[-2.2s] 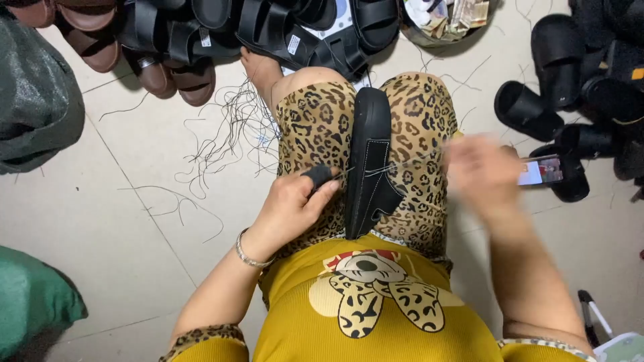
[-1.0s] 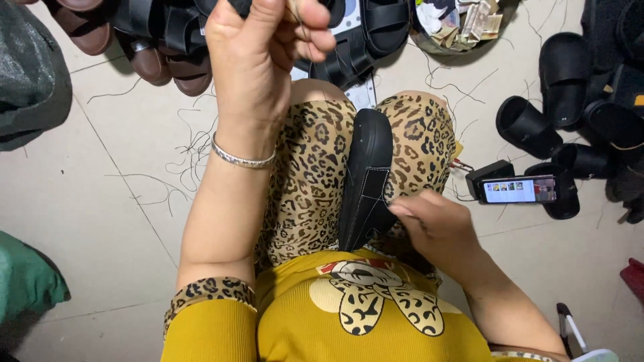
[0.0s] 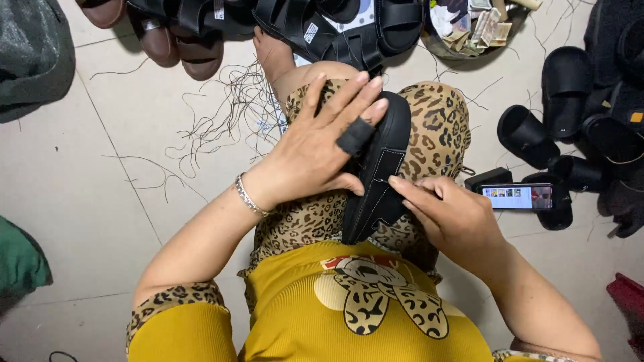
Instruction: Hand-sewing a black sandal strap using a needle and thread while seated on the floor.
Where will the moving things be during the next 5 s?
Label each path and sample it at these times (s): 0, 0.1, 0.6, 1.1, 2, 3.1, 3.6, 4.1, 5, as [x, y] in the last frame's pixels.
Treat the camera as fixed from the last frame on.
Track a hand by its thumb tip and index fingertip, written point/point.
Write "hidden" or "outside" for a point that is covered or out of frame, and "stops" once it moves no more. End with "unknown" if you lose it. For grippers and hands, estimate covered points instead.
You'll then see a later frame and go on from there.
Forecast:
black sandal with white stitching: [379, 169] [377, 168] [374, 166] [390, 155] [386, 165] [395, 167] [393, 162] stops
sewing awl with hooked needle: [411, 189] [409, 185] [390, 170] [415, 179] [420, 180] [423, 181] [453, 183] [437, 190] [458, 195]
sewing thread: [362, 173] [362, 173] [367, 171] [372, 169] [370, 161] [383, 168] [400, 164] [388, 175] [397, 171]
left hand: [367, 198]/[384, 100] [364, 197]/[385, 99] [372, 189]/[388, 98] [359, 218]/[371, 204] [368, 182]/[365, 167] [373, 179]/[382, 158] [383, 191]/[369, 201] [383, 204]/[377, 206] [377, 172]/[387, 147]
right hand: [409, 203]/[395, 182] [407, 198]/[395, 177] [401, 176]/[403, 167] [409, 183]/[419, 153] [414, 192]/[400, 173] [424, 190]/[416, 156] [417, 179]/[415, 186] [405, 183]/[405, 177] [412, 176]/[416, 186]

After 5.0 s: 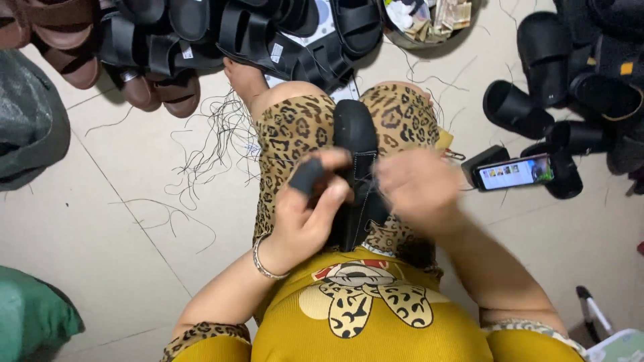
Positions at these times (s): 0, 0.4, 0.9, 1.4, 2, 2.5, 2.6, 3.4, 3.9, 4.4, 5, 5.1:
sewing awl with hooked needle: [433, 190] [443, 189] [430, 188] [415, 187] [411, 181] [408, 182] [410, 185] [386, 181] [401, 182] [416, 183] [406, 197] [408, 196]
sewing thread: [364, 179] [372, 186] [345, 162] [340, 177] [340, 177] [340, 177] [340, 177] [351, 183] [383, 175] [375, 181] [377, 190] [375, 188]
left hand: [340, 185]/[345, 160] [333, 198]/[356, 197] [243, 23]/[275, 24] [348, 196]/[335, 111] [362, 202]/[357, 116] [364, 203]/[357, 117] [366, 202]/[357, 115] [345, 229]/[347, 229] [348, 189]/[348, 171] [367, 203]/[355, 215] [368, 236]/[354, 239] [377, 238]/[373, 236]
right hand: [384, 180]/[389, 188] [408, 176]/[413, 158] [440, 173]/[433, 202] [404, 205]/[388, 181] [410, 202]/[380, 183] [406, 196]/[380, 181] [410, 196]/[382, 177] [383, 185]/[380, 152] [438, 186]/[405, 160] [389, 190]/[387, 191] [381, 201]/[385, 194] [387, 200]/[384, 194]

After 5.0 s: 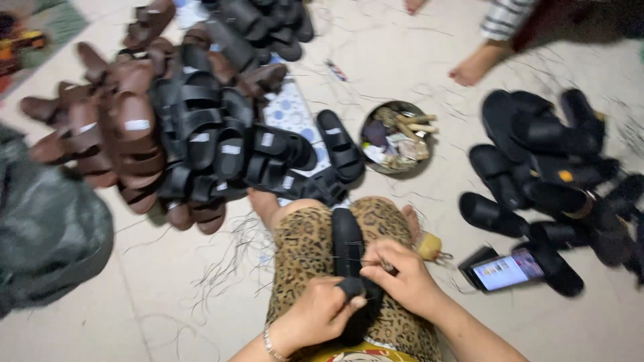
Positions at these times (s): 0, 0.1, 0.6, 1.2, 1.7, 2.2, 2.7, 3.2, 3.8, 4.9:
sewing awl with hooked needle: [387, 267] [390, 267] hidden hidden [381, 259] [388, 265] [395, 270] hidden hidden [355, 240]
sewing thread: [362, 261] [360, 260] [355, 274] [353, 247] [347, 251] [344, 248] [342, 244] [321, 226] [302, 235] [302, 235]
left hand: [358, 302]/[347, 305] [366, 301]/[362, 300] [364, 313]/[344, 323] [320, 263]/[320, 251] [353, 269]/[349, 280] [333, 259]/[343, 253] [324, 250]/[336, 242] [273, 161]/[291, 165] [342, 280]/[332, 205] [344, 260]/[328, 205]
right hand: [368, 272]/[371, 266] [374, 272]/[371, 268] [387, 259]/[386, 269] [398, 240]/[390, 243] [361, 259]/[361, 262] [369, 261]/[366, 257] [376, 272]/[369, 239] [393, 237]/[409, 260] [385, 278]/[364, 259] [354, 243]/[352, 227]

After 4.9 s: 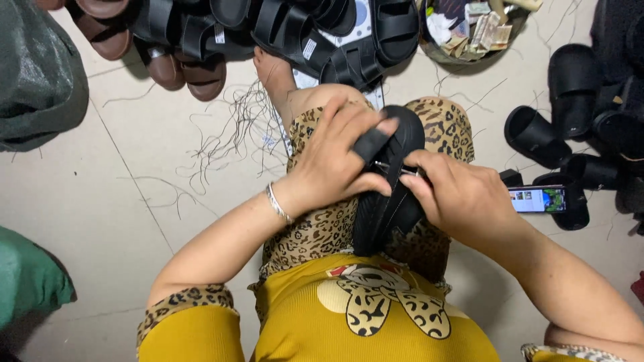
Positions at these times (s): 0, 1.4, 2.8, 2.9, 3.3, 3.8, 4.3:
black sandal with white stitching: [389, 181] [401, 187] [401, 187] [401, 187] [391, 194] [395, 195] [403, 188]
sewing awl with hooked needle: [415, 172] [456, 205] hidden hidden [454, 199] [444, 189] [434, 184]
sewing thread: [376, 164] [425, 196] [407, 159] [382, 161] [377, 177] [386, 179] [396, 183]
left hand: [395, 195]/[392, 119] [405, 205]/[389, 215] [351, 18]/[376, 32] [315, 35]/[337, 53] [387, 211]/[398, 120] [396, 208]/[408, 123] [387, 223]/[387, 216]
right hand: [411, 174]/[417, 156] [422, 201]/[423, 199] [468, 180]/[468, 215] [477, 182]/[466, 202] [445, 218]/[418, 191] [447, 210]/[423, 181] [431, 188]/[434, 160]

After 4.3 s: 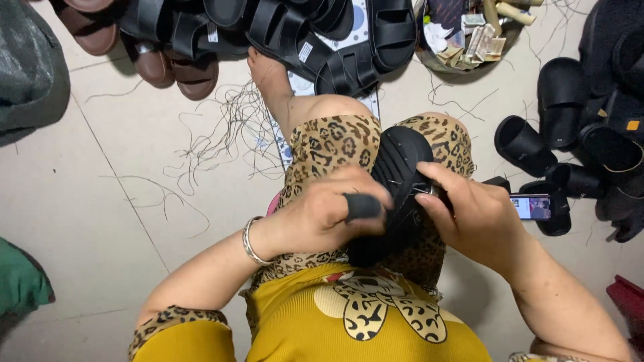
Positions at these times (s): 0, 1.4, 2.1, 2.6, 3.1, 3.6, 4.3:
black sandal with white stitching: [397, 193] [386, 194] [387, 198] [385, 191] [388, 193] [394, 186] [394, 186]
sewing awl with hooked needle: [429, 189] [450, 197] [443, 196] [426, 189] [475, 197] [437, 199] [462, 195]
sewing thread: [390, 187] [350, 168] [367, 174] [383, 180] [425, 193] [413, 189] [404, 185]
left hand: [380, 228]/[381, 221] [276, 109]/[262, 86] [385, 208]/[405, 128] [356, 184]/[355, 189] [375, 185]/[380, 179] [390, 215]/[381, 219] [396, 213]/[387, 218]
right hand: [425, 193]/[430, 165] [437, 212]/[419, 191] [448, 213]/[420, 190] [424, 194]/[427, 164] [494, 224]/[459, 186] [449, 195]/[451, 210] [436, 195]/[423, 186]

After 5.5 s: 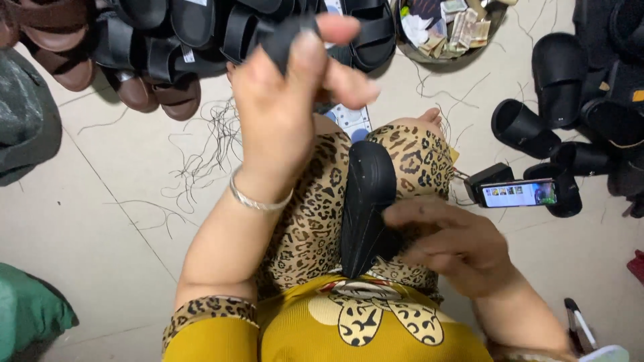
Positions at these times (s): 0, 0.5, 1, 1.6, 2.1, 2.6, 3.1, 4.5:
black sandal with white stitching: [367, 208] [367, 208] [361, 212] [361, 217] [355, 206] [349, 203] [370, 201] [370, 201]
sewing awl with hooked needle: hidden hidden [424, 198] [394, 188] [400, 180] [507, 193] [440, 182] [576, 127]
sewing thread: [362, 196] [352, 184] [355, 193] [352, 190] [348, 186] [416, 191] [394, 186] [387, 188]
left hand: [311, 38]/[346, 27] [211, 93]/[208, 72] [360, 214]/[365, 139] [377, 202]/[352, 189] [337, 224]/[347, 220] [331, 180]/[333, 169] [377, 217]/[371, 227] [342, 235]/[316, 252]
right hand: [430, 263]/[407, 266] [484, 175]/[484, 142] [425, 216]/[387, 194] [410, 191]/[414, 189] [395, 186]/[395, 159] [508, 210]/[487, 165] [419, 181]/[414, 192] [552, 104]/[563, 82]

